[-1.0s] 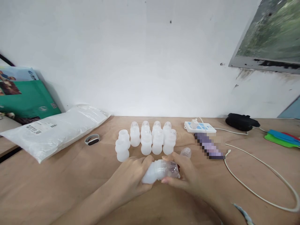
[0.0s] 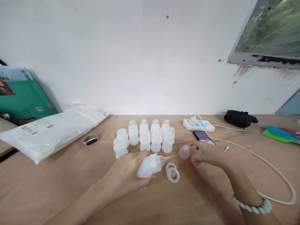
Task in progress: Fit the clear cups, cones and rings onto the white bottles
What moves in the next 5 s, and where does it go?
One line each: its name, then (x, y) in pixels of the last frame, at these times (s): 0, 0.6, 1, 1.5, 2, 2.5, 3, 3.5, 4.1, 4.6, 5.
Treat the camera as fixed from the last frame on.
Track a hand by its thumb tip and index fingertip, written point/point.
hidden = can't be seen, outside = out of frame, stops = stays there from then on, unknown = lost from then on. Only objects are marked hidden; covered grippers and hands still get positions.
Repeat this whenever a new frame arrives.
white bottle: (146, 167) (147, 168) (148, 172) (147, 177) (147, 172) (148, 176) (130, 180) (133, 149) (134, 147) (132, 147) (131, 145)
clear dome cup: (192, 148) (193, 158) stops
clear screw ring: (157, 162) (158, 164) (159, 169) (159, 173) (158, 168) (160, 172) (166, 163) (167, 160) (166, 160) (165, 160) (160, 165)
clear cone nipple: (165, 159) (166, 161) (167, 167) (166, 166) (165, 166) (166, 170) (173, 163) (174, 160) (174, 160) (173, 160) (166, 165)
left hand: (149, 174)/(150, 161) (151, 175)/(152, 160) (148, 177)/(150, 172) (149, 181)/(151, 173) (148, 177)/(153, 166) (152, 185)/(150, 174) (147, 186)/(149, 179) (141, 152)/(138, 141) (136, 148)/(134, 140) (134, 145)/(131, 134) (159, 171)/(156, 156)

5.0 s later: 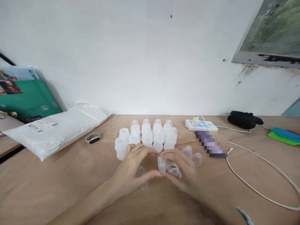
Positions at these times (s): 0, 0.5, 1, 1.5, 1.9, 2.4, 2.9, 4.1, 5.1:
clear screw ring: (162, 166) (160, 167) (158, 171) (162, 178) (168, 175) (177, 154) (179, 162) (181, 170) hidden
clear cone nipple: (168, 165) (167, 168) (164, 172) (165, 178) (164, 177) (155, 164) (150, 175) (148, 173) (148, 173)
white bottle: (135, 131) (135, 131) (135, 131) (135, 131) (135, 131) (135, 131) (135, 131) (135, 131) (136, 156)
clear dome cup: (135, 123) (135, 123) (135, 123) (135, 123) (135, 123) (135, 123) (135, 123) (135, 123) (155, 151)
left hand: (161, 172)/(158, 156) (161, 164)/(160, 173) (164, 169)/(164, 179) (166, 176)/(161, 185) (162, 174)/(159, 185) (153, 160)/(150, 167) (144, 167)/(145, 177) (142, 146)/(149, 133) unknown
right hand: (163, 170)/(161, 161) (163, 173)/(161, 168) (161, 178)/(159, 175) (159, 195)/(160, 174) (171, 197)/(165, 164) (175, 162)/(174, 147) (184, 161)/(174, 159) (177, 159)/(176, 161) (173, 156)/(171, 160)

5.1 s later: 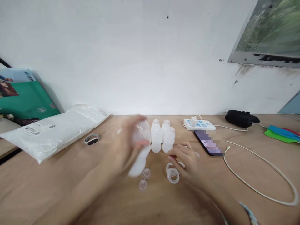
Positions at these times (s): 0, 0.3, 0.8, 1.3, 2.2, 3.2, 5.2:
white bottle: (133, 162) (133, 169) (148, 165) (152, 177) (148, 167) (150, 174) (145, 174)
clear dome cup: (154, 154) (161, 164) (168, 163) (173, 168) (197, 138) (196, 158) (196, 158)
clear screw ring: hidden hidden (160, 165) (164, 174) (159, 162) (160, 173) (156, 172)
clear cone nipple: hidden (160, 163) (167, 163) (172, 168) (167, 156) (169, 167) (163, 167)
right hand: (171, 156)/(169, 159) (161, 175)/(162, 167) (161, 161)/(165, 160) (163, 169)/(168, 172) (190, 136)/(195, 137) (157, 176)/(160, 167) (157, 177)/(152, 167)

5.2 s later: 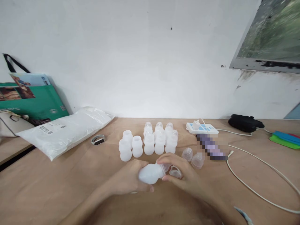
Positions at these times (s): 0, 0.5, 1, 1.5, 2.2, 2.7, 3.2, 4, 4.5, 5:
white bottle: (149, 174) (135, 165) (131, 119) (139, 130) (139, 135) stops
clear screw ring: (161, 169) (166, 163) (163, 165) (162, 168) (162, 167) (162, 164) (159, 174) (166, 178) (178, 150) (174, 156)
clear cone nipple: (167, 167) (172, 164) (169, 165) (168, 167) (168, 166) (168, 165) (165, 174) (162, 180) (150, 166) (139, 178)
left hand: (155, 192)/(153, 182) (139, 162)/(148, 165) (137, 118)/(135, 113) (140, 134)/(141, 126) (149, 133)/(147, 132) (162, 161)/(161, 171) (162, 172)/(159, 181) (158, 181)/(155, 185) (146, 166)/(145, 170) (136, 176)/(135, 178)
right hand: (161, 177)/(156, 167) (167, 169)/(162, 162) (166, 172)/(159, 163) (165, 174)/(158, 165) (163, 174)/(159, 162) (164, 171)/(165, 166) (160, 183)/(161, 174) (170, 191)/(163, 170) (182, 149)/(177, 145) (176, 161)/(170, 153)

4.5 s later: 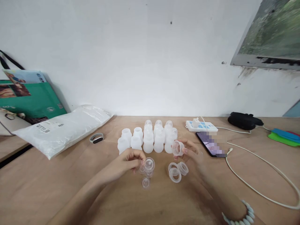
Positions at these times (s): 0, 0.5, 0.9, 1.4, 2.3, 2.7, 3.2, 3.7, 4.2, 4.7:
clear screw ring: (178, 149) (173, 154) (174, 160) (174, 162) (173, 163) stops
clear cone nipple: (149, 165) (138, 177) (138, 175) (138, 176) (138, 176) hidden hidden hidden hidden hidden
white bottle: (148, 145) (148, 145) (148, 145) (148, 145) (146, 145) (144, 157) (152, 171) (151, 174) (151, 172) (150, 171)
clear dome cup: (148, 132) (148, 132) (148, 132) (148, 132) (150, 133) (164, 153) (174, 162) (195, 136) (184, 156) (183, 159)
clear screw ring: (148, 137) (148, 137) (148, 137) (148, 137) (149, 139) (158, 154) (164, 166) (162, 166) stops
clear cone nipple: hidden hidden hidden hidden hidden (165, 153) (172, 162) (168, 160) stops
left hand: (145, 164)/(143, 169) (135, 174)/(134, 176) (134, 171)/(130, 172) (135, 167)/(130, 171) (142, 154)/(143, 156) (148, 160)/(149, 146) (146, 180)/(156, 166) (156, 184)/(159, 176) (157, 181)/(158, 173) (155, 180)/(157, 172)
right hand: (181, 147)/(177, 144) (175, 159)/(169, 151) (174, 162)/(170, 161) (172, 162)/(169, 161) (153, 139)/(147, 133) (163, 156)/(163, 148) (163, 163)/(166, 165) (193, 136)/(191, 134) (187, 155)/(181, 156) (185, 157)/(175, 156)

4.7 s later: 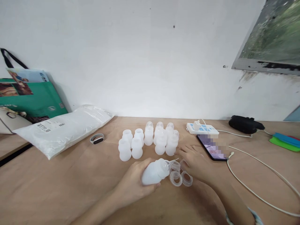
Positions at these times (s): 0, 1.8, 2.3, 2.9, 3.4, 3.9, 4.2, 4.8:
white bottle: (152, 174) hidden (148, 171) (148, 172) (148, 171) (146, 169) (141, 156) (151, 144)
clear screw ring: (163, 167) hidden (158, 169) (159, 170) (159, 169) (165, 163) (169, 158) (168, 156)
clear cone nipple: (170, 164) hidden (164, 167) (166, 169) (165, 169) (172, 163) (176, 159) (176, 156)
right hand: (186, 160)/(176, 158) (153, 187)/(152, 158) (158, 172)/(155, 163) (158, 175)/(157, 165) (157, 177)/(155, 166) (171, 164)/(160, 165) (172, 161)/(166, 154) (170, 159)/(166, 150)

